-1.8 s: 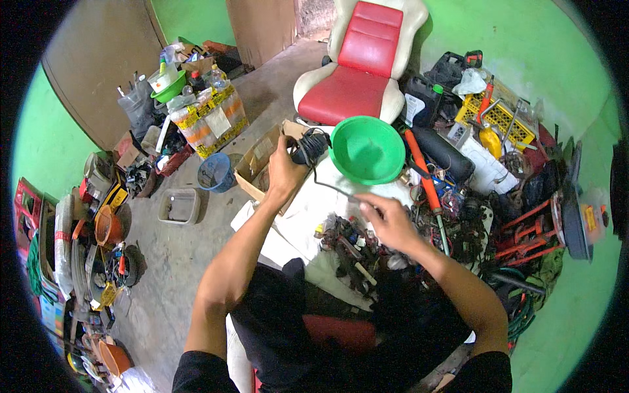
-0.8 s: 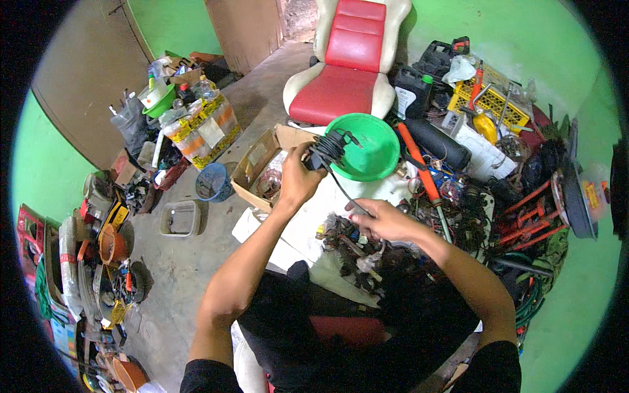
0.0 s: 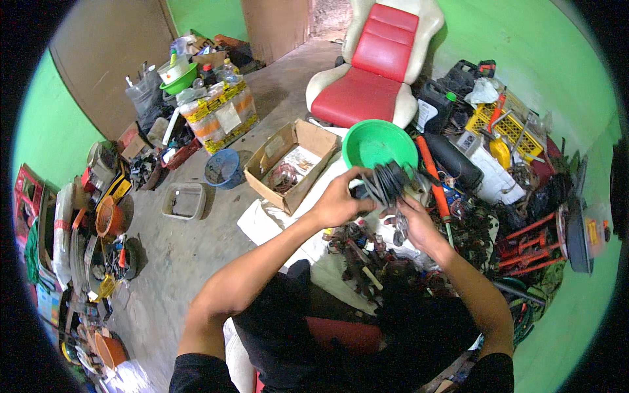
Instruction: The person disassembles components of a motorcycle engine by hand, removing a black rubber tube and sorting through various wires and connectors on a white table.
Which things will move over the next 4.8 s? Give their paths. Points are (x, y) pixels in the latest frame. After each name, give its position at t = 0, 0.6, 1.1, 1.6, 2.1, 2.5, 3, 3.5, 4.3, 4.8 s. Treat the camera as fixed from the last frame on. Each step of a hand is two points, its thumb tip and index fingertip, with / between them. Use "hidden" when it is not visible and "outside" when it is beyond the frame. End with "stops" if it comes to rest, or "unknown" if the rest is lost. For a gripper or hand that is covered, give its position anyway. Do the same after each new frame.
black power tool wrapped in its cord: (386, 184) (340, 182) (284, 177) stops
orange shock absorber with chrome rod: (436, 189) (436, 189) (436, 189) (436, 189) (436, 189) (445, 197) (443, 181) (411, 191) (418, 195) (423, 193)
left hand: (374, 209)/(373, 177) (338, 184)/(329, 182) (307, 185)/(303, 182) (342, 196)/(345, 194) (400, 213)/(403, 210) (412, 221)/(421, 217) (419, 214)/(417, 211) (390, 214)/(388, 220) (407, 253)/(403, 240) (464, 179)/(468, 183)
right hand: (399, 200)/(389, 196) (347, 198)/(344, 196) (308, 176)/(312, 172) (438, 218)/(437, 212) (453, 248)/(456, 250) (443, 258)/(446, 257) (438, 221)/(441, 229) (378, 233)/(373, 229) (407, 187)/(404, 192) (421, 161)/(410, 163)

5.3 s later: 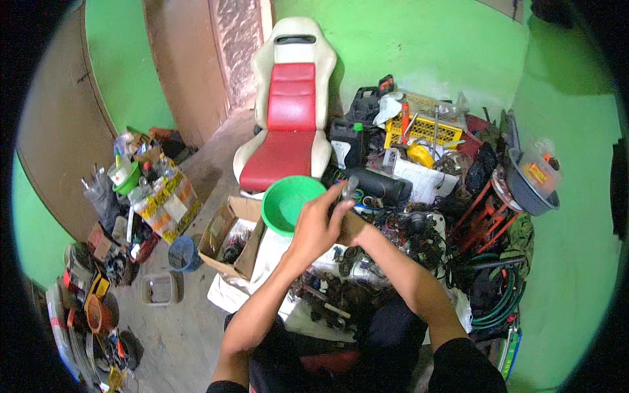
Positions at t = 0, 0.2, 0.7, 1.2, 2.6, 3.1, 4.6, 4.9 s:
orange shock absorber with chrome rod: (344, 204) (336, 196) (332, 198) (384, 209) (519, 249) (492, 269) (472, 267) (472, 267)
long black cable: hidden hidden hidden hidden (424, 261) (424, 261) (385, 247) (379, 254)
left hand: (350, 204)/(344, 184) (341, 178)/(333, 162) (316, 204)/(315, 186) (355, 246)/(346, 216) (480, 283)/(483, 269) (456, 301)/(466, 287) (377, 225)/(375, 220) (351, 208)/(351, 207)
right hand: (330, 206)/(328, 212) (336, 207)/(333, 198) (325, 204)/(332, 191) (386, 190)/(381, 199) (518, 239)/(510, 250) (497, 262)/(501, 264) (406, 243)/(404, 231) (383, 250)/(369, 243)

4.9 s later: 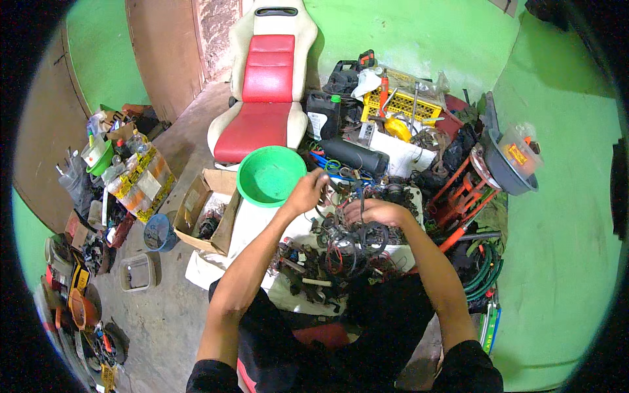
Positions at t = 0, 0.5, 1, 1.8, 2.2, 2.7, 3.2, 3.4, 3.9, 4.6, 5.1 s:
long black cable: (356, 224) (310, 147) (339, 165) (332, 183) (330, 177) (314, 195) (306, 190) (291, 182) (339, 200) (345, 197) (347, 194)
small red wire loop: (373, 233) (373, 233) (373, 233) (373, 233) (373, 233) (373, 233) (373, 233) (373, 233) (349, 238) (311, 236) (311, 228)
left hand: (327, 176)/(327, 176) (259, 156)/(256, 154) (270, 191)/(269, 191) (281, 183)/(296, 165) (269, 174)/(270, 183) (318, 172)/(319, 178) (264, 132)/(281, 138) (212, 130)/(226, 131) (292, 185)/(277, 184) (343, 204)/(338, 198) (320, 218)/(324, 207)
right hand: (361, 219)/(345, 213) (378, 165)/(380, 160) (411, 170)/(411, 179) (401, 167)/(393, 175) (423, 166)/(419, 173) (342, 215)/(353, 192) (328, 220)/(324, 207) (339, 211)/(345, 212) (363, 180)/(357, 186) (350, 180)/(345, 184) (366, 175)/(361, 174)

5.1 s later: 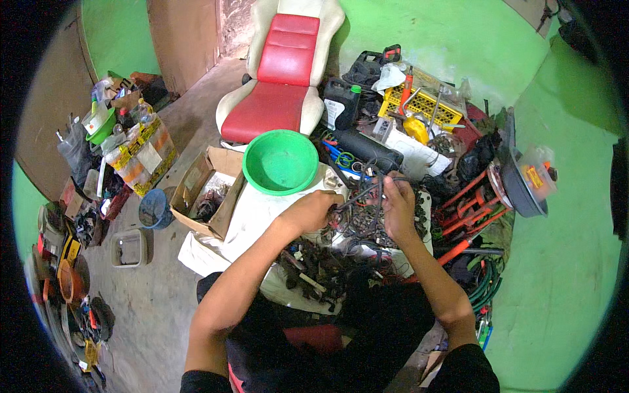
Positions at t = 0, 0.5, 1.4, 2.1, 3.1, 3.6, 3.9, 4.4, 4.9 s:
long black cable: (366, 195) (365, 215) (369, 219) (361, 204) (370, 203) (370, 204) (362, 202) (370, 206) (362, 209)
small red wire loop: (320, 223) (322, 215) (318, 269) stops
left hand: (334, 217)/(339, 205) (311, 197)/(312, 196) (334, 240)/(336, 224) (335, 214)/(331, 209) (356, 229)/(354, 222) (357, 225)/(353, 220) (338, 204)/(338, 199) (340, 228)/(336, 207) (297, 215)/(293, 189)
right hand: (390, 178)/(384, 175) (403, 179)/(395, 182) (402, 178)/(396, 185) (375, 188)/(372, 188) (396, 182)/(393, 183) (401, 180)/(398, 184) (387, 182)/(382, 185) (405, 182)/(402, 187) (385, 184)/(371, 186)

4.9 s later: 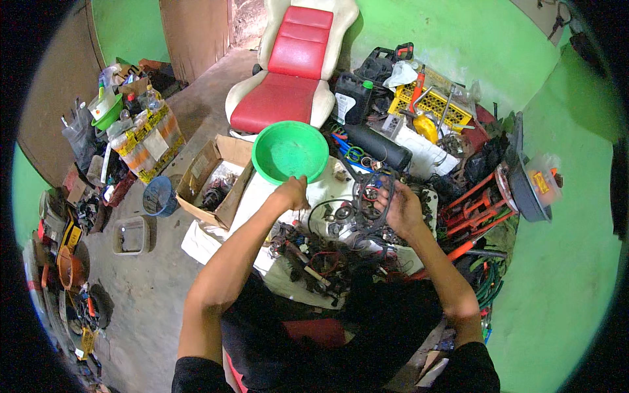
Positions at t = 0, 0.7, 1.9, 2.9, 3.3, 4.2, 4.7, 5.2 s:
long black cable: (374, 203) (352, 174) (320, 138) (328, 177) (347, 191) (350, 192) (342, 193) (316, 192)
left hand: (307, 207)/(304, 181) (316, 146)/(312, 165) (249, 109)/(262, 122) (345, 172)/(343, 175) (334, 176)/(347, 177) (347, 188)/(348, 203) (334, 180)/(353, 188) (283, 125)/(299, 144)
right hand: (397, 180)/(384, 181) (387, 195)/(385, 195) (386, 197)/(387, 195) (350, 214)/(353, 189) (351, 207)/(354, 184) (359, 195)/(362, 184) (350, 209)/(347, 189) (342, 224)/(342, 219)

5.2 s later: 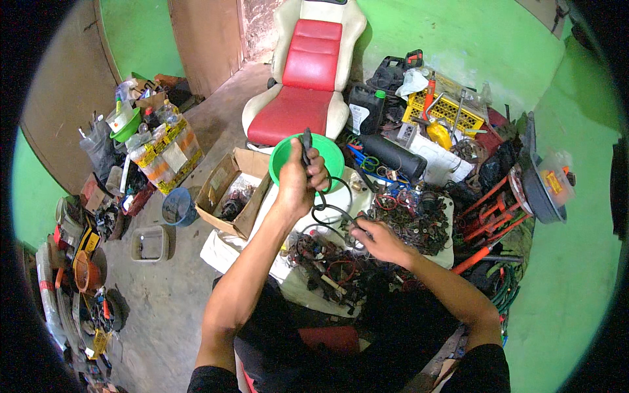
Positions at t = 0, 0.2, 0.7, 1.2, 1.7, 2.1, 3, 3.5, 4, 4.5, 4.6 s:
long black cable: (329, 201) (299, 187) (276, 189) (285, 167) (282, 178) (367, 182) (321, 185) (291, 183) (199, 163) (296, 197) (304, 216)
left hand: (294, 137)/(311, 156) (254, 131)/(268, 144) (214, 132)/(225, 148) (233, 113)/(247, 139) (247, 134)/(255, 168) (359, 176)/(361, 205) (289, 144)/(299, 162) (206, 124)/(217, 156) (132, 145)/(134, 155) (277, 144)/(274, 181) (307, 168)/(295, 203)
right hand: (355, 233)/(356, 227) (361, 248)/(359, 244) (427, 224)/(429, 218) (358, 242)/(350, 242) (407, 208)/(403, 213) (386, 189)/(377, 182) (341, 241)/(341, 231) (324, 245)/(332, 236) (428, 210)/(426, 214) (426, 182)/(414, 179) (413, 185)/(404, 181)

